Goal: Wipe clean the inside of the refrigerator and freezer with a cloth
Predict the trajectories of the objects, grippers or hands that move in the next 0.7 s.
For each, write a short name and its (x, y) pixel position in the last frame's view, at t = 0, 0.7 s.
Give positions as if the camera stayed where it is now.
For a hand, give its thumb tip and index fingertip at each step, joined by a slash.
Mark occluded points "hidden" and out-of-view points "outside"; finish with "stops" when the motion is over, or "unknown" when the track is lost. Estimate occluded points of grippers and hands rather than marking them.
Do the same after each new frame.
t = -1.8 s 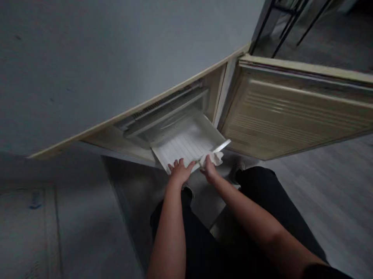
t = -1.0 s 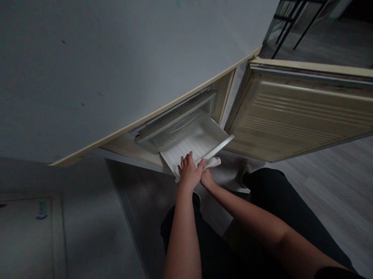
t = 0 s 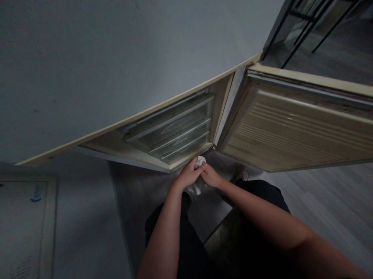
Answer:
white cloth: (199, 164) (193, 145)
left hand: (206, 165)/(205, 163) (193, 148)/(191, 151)
right hand: (195, 169)/(194, 173) (196, 156)/(199, 149)

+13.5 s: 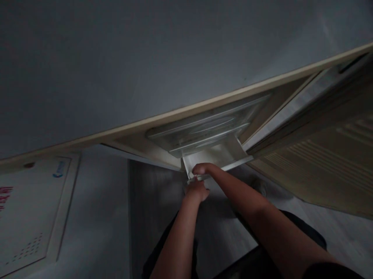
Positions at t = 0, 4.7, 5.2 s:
white cloth: (194, 178) hidden (214, 167)
left hand: (207, 190)/(203, 184) (214, 189)/(209, 187) (210, 195)/(207, 202)

